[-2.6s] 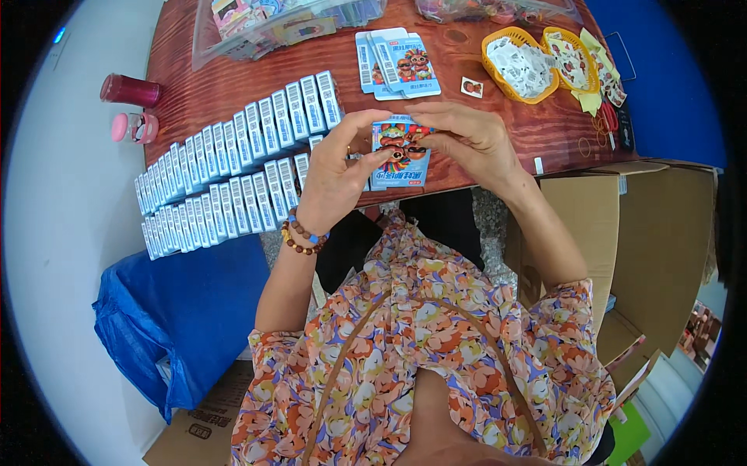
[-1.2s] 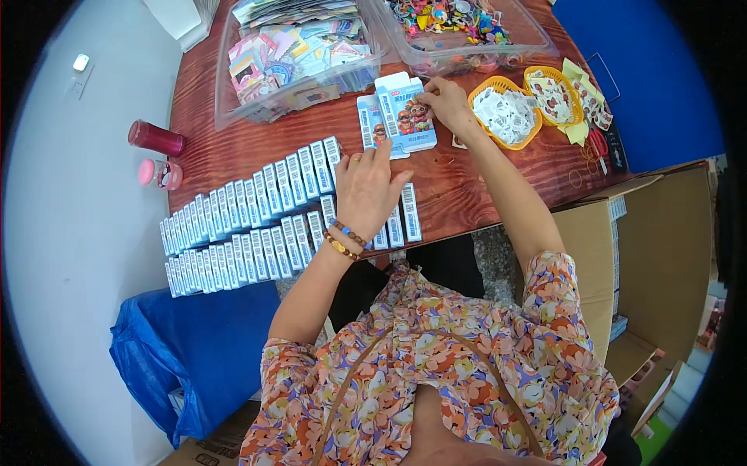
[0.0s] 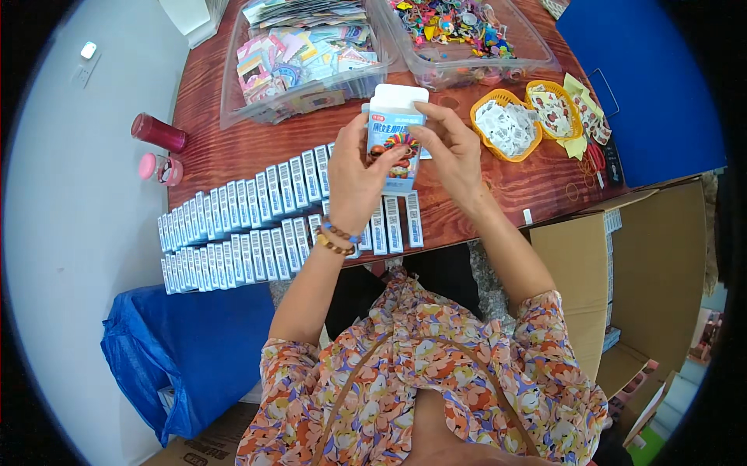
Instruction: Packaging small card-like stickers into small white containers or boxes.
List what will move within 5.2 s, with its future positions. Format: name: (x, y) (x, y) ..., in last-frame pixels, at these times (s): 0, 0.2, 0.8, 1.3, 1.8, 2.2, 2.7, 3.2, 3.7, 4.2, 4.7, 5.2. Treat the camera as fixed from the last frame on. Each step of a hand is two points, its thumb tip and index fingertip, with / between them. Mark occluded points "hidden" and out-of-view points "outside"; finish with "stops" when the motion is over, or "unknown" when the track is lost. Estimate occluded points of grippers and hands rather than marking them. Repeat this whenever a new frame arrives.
blue cartoon carton: (394, 146) (396, 157) (400, 187) (395, 197) (398, 183) (386, 182) (296, 157) (292, 173) (300, 164) (325, 135) (349, 130) (353, 130)
pale green card packet: hidden hidden hidden hidden hidden hidden hidden hidden (339, 45) (349, 32) (378, 87) hidden
left hand: (402, 153)/(370, 113) (391, 164)/(367, 118) (391, 187)/(379, 148) (389, 196)/(371, 149) (391, 182)/(380, 137) (377, 178)/(370, 142) (339, 158)/(271, 125) (326, 185)/(276, 149) (330, 183)/(284, 150) (345, 161)/(301, 134) (372, 154)/(324, 120) (373, 156)/(329, 116)
right hand: (413, 133)/(415, 107) (418, 136)/(410, 118) (421, 126)/(414, 128) (414, 158)/(399, 147) (420, 157)/(405, 133) (404, 156)/(391, 140) (321, 129)/(312, 134) (323, 54)/(343, 50) (341, 44)/(350, 44) (370, 22)/(369, 22) (407, 86)/(401, 65) (438, 97)/(431, 85)

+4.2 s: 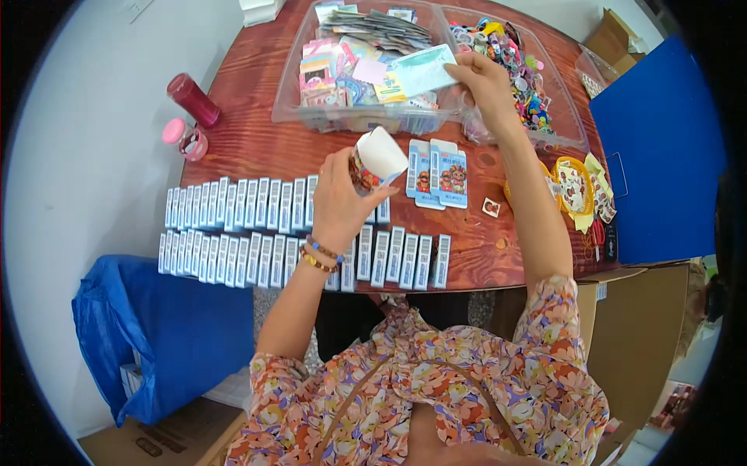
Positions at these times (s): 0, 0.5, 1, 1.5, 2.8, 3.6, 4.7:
blue cartoon carton: (376, 162) (403, 165) (406, 165) (426, 178) (457, 194) (471, 194) (487, 200)
pale green card packet: (424, 71) (451, 136) hidden hidden hidden hidden hidden
small square picture sticker: (491, 207) (491, 207) (491, 207) (478, 210) (494, 226) hidden hidden
left hand: (390, 192)/(354, 154) (418, 193)/(384, 149) (417, 194)/(389, 146) (429, 209)/(408, 158) (446, 220)/(451, 171) (462, 218)/(464, 169) (474, 223)/(482, 176)
right hand: (446, 69)/(443, 68) (477, 144)/(477, 123) (491, 158)/(486, 144) (480, 207)/(483, 199) (496, 220)/(499, 220) (557, 188)/(556, 191) (518, 191)/(520, 190)

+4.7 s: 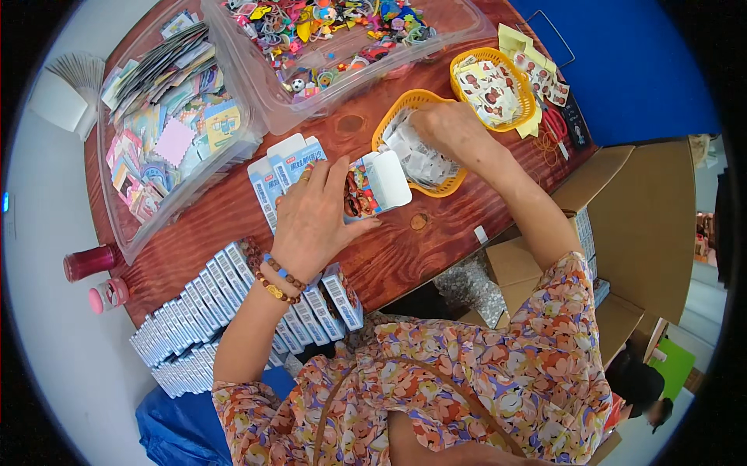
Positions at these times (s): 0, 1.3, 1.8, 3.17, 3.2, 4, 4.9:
blue cartoon carton: (371, 186) (353, 180) (345, 191) (316, 176) (315, 178) (270, 221) (285, 298)
small plastic toy trinket: hidden hidden (389, 34) (303, 152) (301, 156) hidden hidden
left hand: (369, 223)/(346, 161) (355, 217)/(323, 156) (348, 228)/(318, 161) (340, 201)/(285, 170) (339, 204)/(284, 174) (311, 242)/(238, 223) (278, 307)/(251, 282)
right hand: (422, 128)/(425, 124) (378, 53)/(387, 49) (368, 31)/(376, 33) (325, 163)/(311, 144) (323, 167)/(309, 149) (299, 221)/(267, 222) (306, 286)/(284, 271)

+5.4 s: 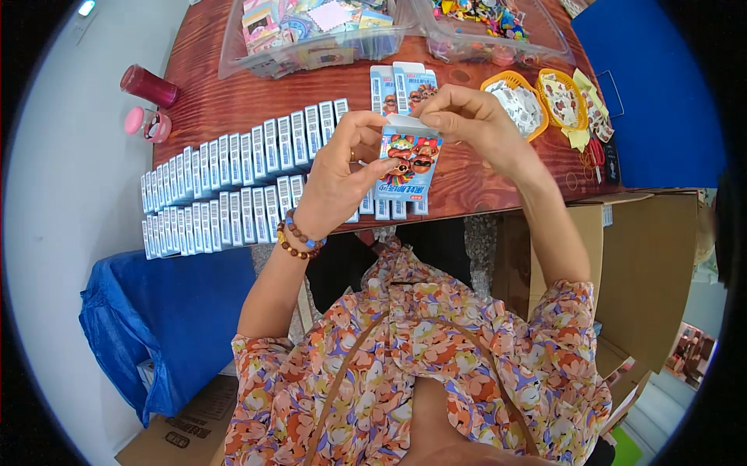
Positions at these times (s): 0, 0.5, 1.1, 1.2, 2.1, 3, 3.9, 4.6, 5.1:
blue cartoon carton: (407, 162) (404, 167) (385, 140) (371, 118) hidden hidden hidden hidden (359, 110)
blue cartoon carton: (416, 87) (416, 87) (416, 87) (424, 95) (437, 132) (425, 109) (413, 149) (406, 164) (405, 154)
left hand: (395, 163)/(383, 125) (395, 170)/(382, 123) (383, 145)/(375, 118) (367, 117)/(358, 95) (421, 124)/(420, 80) (418, 131)/(390, 87) (399, 152)/(390, 110) (403, 159)/(381, 106) (405, 153)/(386, 95)
right hand: (430, 117)/(418, 118) (422, 146)/(408, 134) (429, 131)/(422, 114) (425, 113)/(426, 91) (468, 92)/(467, 82) (433, 119)/(443, 91) (436, 88)/(427, 97) (422, 124)/(408, 117) (431, 133)/(411, 108)

